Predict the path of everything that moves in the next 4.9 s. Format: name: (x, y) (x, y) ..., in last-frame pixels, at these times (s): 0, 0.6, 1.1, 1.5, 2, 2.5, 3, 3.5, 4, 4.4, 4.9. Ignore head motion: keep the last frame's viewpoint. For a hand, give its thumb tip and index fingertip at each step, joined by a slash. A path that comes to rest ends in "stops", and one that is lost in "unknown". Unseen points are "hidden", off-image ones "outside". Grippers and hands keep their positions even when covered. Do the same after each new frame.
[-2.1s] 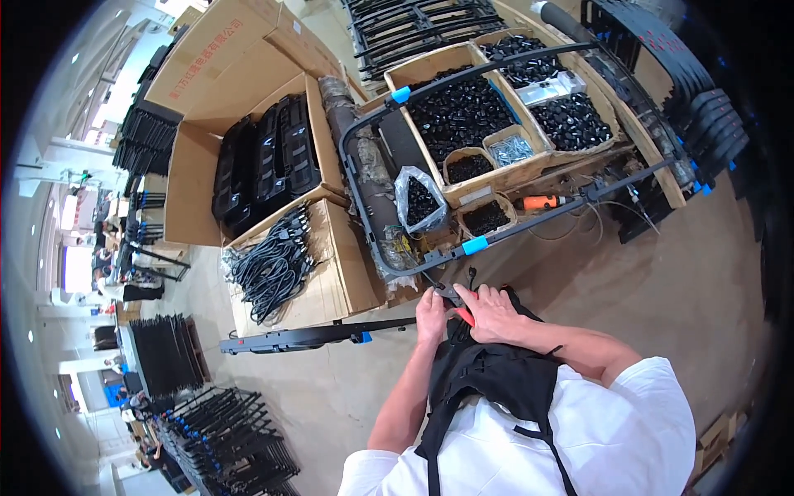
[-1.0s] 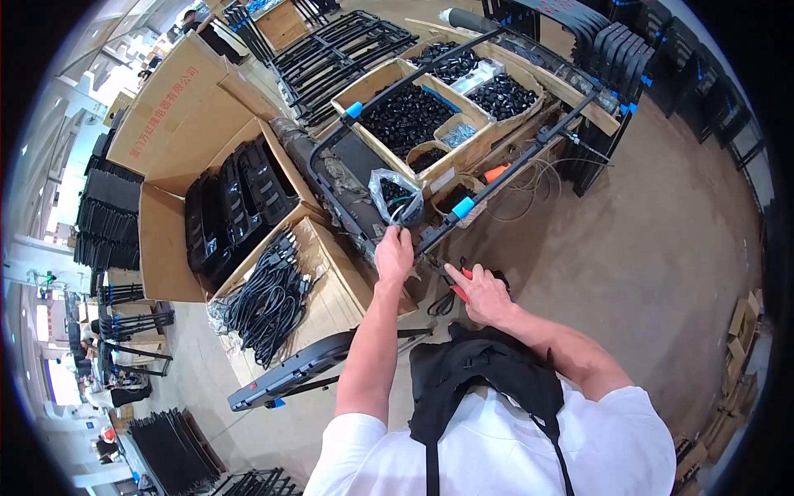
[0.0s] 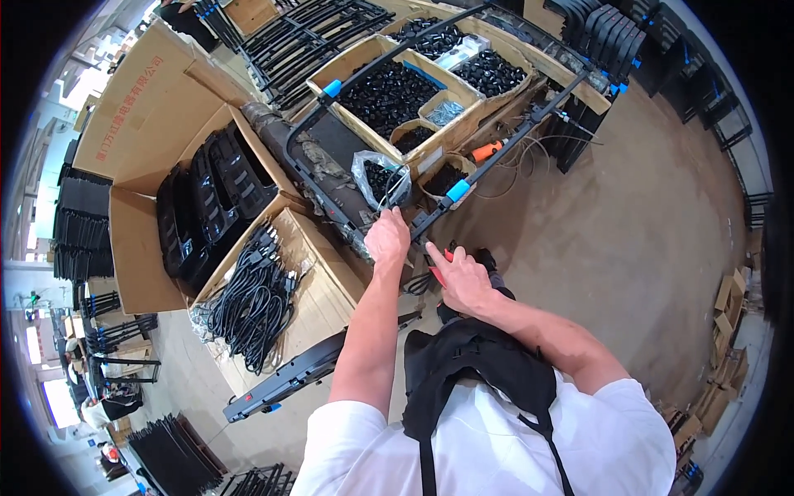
red-handled pliers: (440, 264) (449, 260) (458, 240) (420, 232) stops
black vented plastic cover: (175, 221) (175, 221) (175, 221) (175, 221) (175, 221) (160, 221) (154, 191) (332, 170) (341, 186) (335, 179) (330, 181)
left hand: (397, 210)/(391, 224) (396, 212)/(391, 229) (395, 216)/(391, 235) (391, 224)/(387, 241) (270, 220)/(272, 225) (189, 256)/(184, 253) (79, 172)/(74, 171) (286, 205)/(279, 206) (378, 237)/(350, 237) (376, 219)/(360, 217) (448, 197)/(453, 187)
right hand: (451, 285)/(434, 245) (468, 279)/(445, 251) (465, 257)/(467, 246) (432, 239)/(433, 245) (476, 239)/(478, 238) (510, 212)/(508, 207) (334, 141)/(307, 106) (362, 176)/(364, 171) (361, 194)/(366, 190) (425, 152)/(423, 155) (527, 187)/(528, 196)

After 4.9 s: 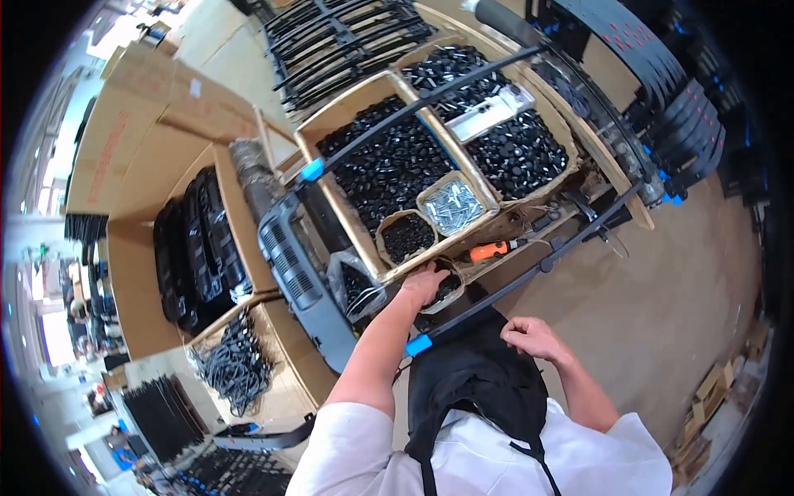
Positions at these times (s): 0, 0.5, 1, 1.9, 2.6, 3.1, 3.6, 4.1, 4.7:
orange pneumatic screwdriver: (490, 250) (490, 250) (503, 247) (574, 317) (486, 291) (389, 327) (315, 310) (269, 298) (268, 302)
handful of small black screws: hidden hidden (439, 293) (417, 283) (415, 306) (380, 326) (341, 312) hidden hidden
left hand: (436, 290)/(446, 277) (438, 290)/(438, 285) (443, 278)/(443, 288) (423, 262)/(428, 273) (399, 288)/(417, 294) (353, 320)/(368, 314) (320, 305)/(331, 293) (312, 318)/(319, 308) (323, 306)/(315, 299)
right hand: (506, 336)/(506, 340) (480, 275)/(478, 280) (480, 247)/(480, 255) (554, 318)/(564, 292) (463, 298)/(456, 255) (392, 331)/(369, 299) (331, 315)/(312, 284) (287, 300)/(270, 277) unknown

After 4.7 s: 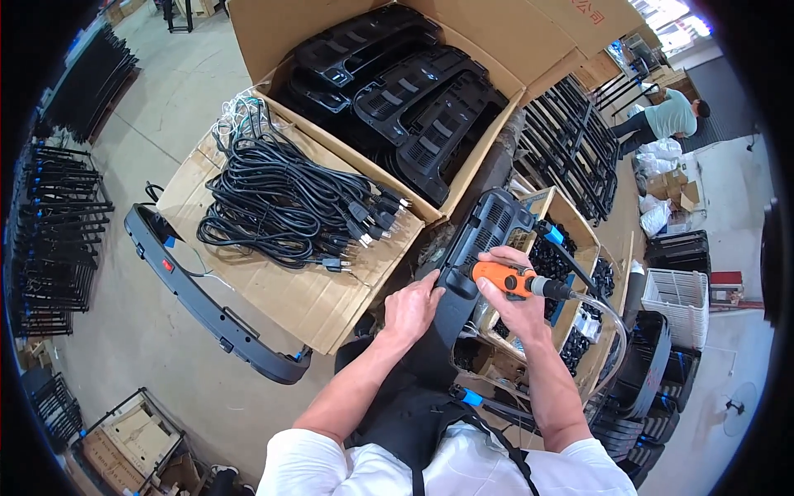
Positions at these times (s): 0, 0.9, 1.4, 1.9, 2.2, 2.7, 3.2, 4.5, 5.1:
orange pneumatic screwdriver: (506, 281) (492, 275) (514, 281) (544, 371) (537, 405) (520, 423) (505, 415) (481, 413) (487, 415)
handful of small black screws: hidden hidden hidden (454, 369) (452, 395) (449, 404) hidden hidden (420, 390)
left hand: (442, 292)/(435, 274) (434, 289)/(437, 288) (446, 321)/(455, 326) (455, 351)/(465, 352) (449, 376)/(463, 380) (444, 387)/(455, 388) (441, 392)/(451, 391) (426, 384)/(432, 381) (414, 370)/(425, 376)

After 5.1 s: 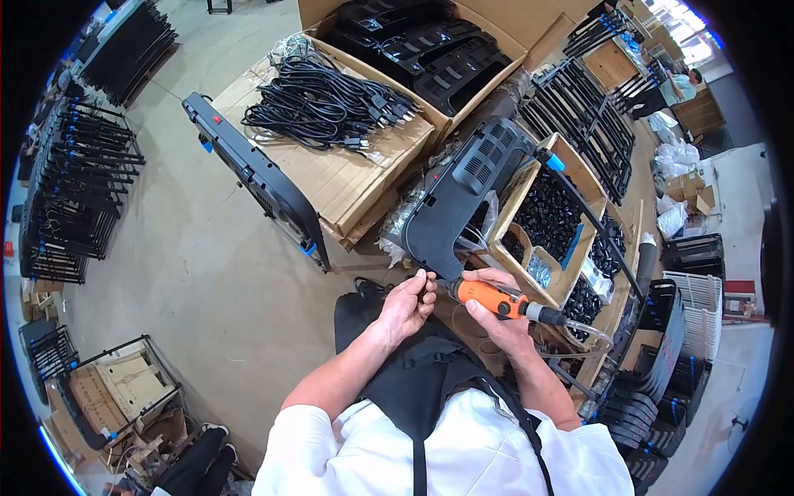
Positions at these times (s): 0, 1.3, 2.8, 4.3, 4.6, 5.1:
orange pneumatic screwdriver: (494, 300) (461, 281) (469, 225) (544, 233) (584, 225) (596, 159)
handful of small black screws: (424, 294) hidden hidden (468, 232) (512, 224) (536, 194)
left hand: (420, 270)/(431, 277) (420, 281)/(431, 284) (433, 245)/(445, 251) (470, 205)/(478, 213) (516, 198)/(522, 206) (533, 175)/(543, 182)
right hand: (471, 305)/(480, 274) (441, 285)/(442, 264) (447, 230)/(455, 201) (516, 235)/(531, 206) (563, 225)/(577, 200) (582, 157)/(589, 143)

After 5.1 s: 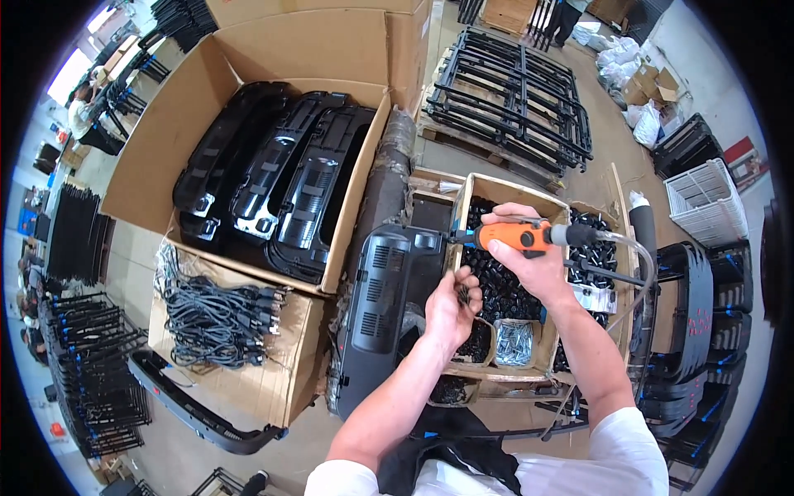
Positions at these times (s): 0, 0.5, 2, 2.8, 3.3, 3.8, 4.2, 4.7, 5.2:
orange pneumatic screwdriver: (516, 236) (481, 217) (481, 231) (434, 203) (431, 204) (436, 209) (443, 234) (400, 234) (380, 233)
handful of small black screws: (463, 294) (464, 306) (436, 265) hidden hidden (424, 279) (411, 271) (411, 289) (424, 331)
left hand: (452, 271)/(468, 271) (464, 285)/(473, 283) (423, 241)/(435, 241) (429, 272)/(443, 269) (425, 265)/(436, 261) (412, 254)/(425, 253) (393, 249)/(403, 247) (395, 274)/(410, 269) (414, 317)/(429, 312)
right hand: (493, 248)/(499, 213) (461, 231)/(461, 203) (461, 247)/(460, 211) (415, 222)/(413, 197) (413, 224)/(411, 203) (417, 225)/(416, 195) (421, 253)/(420, 214) (381, 252)/(376, 217) (366, 253)/(361, 225)

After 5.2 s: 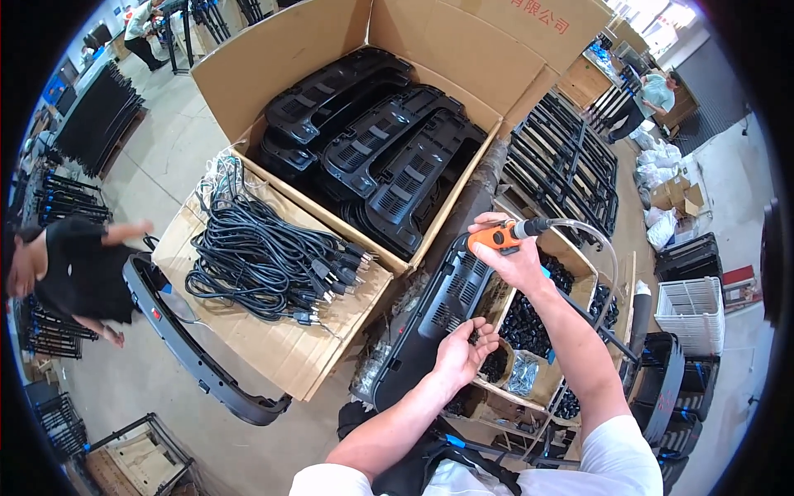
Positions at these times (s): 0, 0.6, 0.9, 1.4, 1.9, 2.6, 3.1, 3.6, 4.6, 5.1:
orange pneumatic screwdriver: (496, 237) (491, 233) (493, 235) (571, 328) (597, 396) (597, 425) (597, 428) (580, 375) (549, 339) (549, 339)
handful of small black screws: (474, 337) (462, 354) (459, 357) (435, 381) hidden hidden hidden hidden hidden hidden
small black plastic caps: hidden hidden hidden hidden hidden hidden hidden (498, 312) (471, 429) (482, 411)
silver bolts: hidden hidden hidden hidden hidden hidden hidden hidden (506, 359) (521, 382)
left hand: (469, 322)/(482, 321) (457, 339)/(470, 339) (454, 344)/(467, 343) (436, 365)/(451, 366) (477, 396)/(478, 399) (506, 342)/(503, 336) (502, 329)/(498, 326) (507, 327)/(504, 318) (472, 419)/(480, 412) (485, 406)/(489, 397)
right hand: (477, 248)/(480, 223) (471, 245)/(473, 228) (472, 248)/(474, 226) (547, 324)/(558, 296) (582, 391)/(595, 367) (587, 421)/(597, 404) (586, 425)/(596, 410) (572, 373)/(581, 361) (505, 366)/(504, 364) (532, 375)/(529, 373)

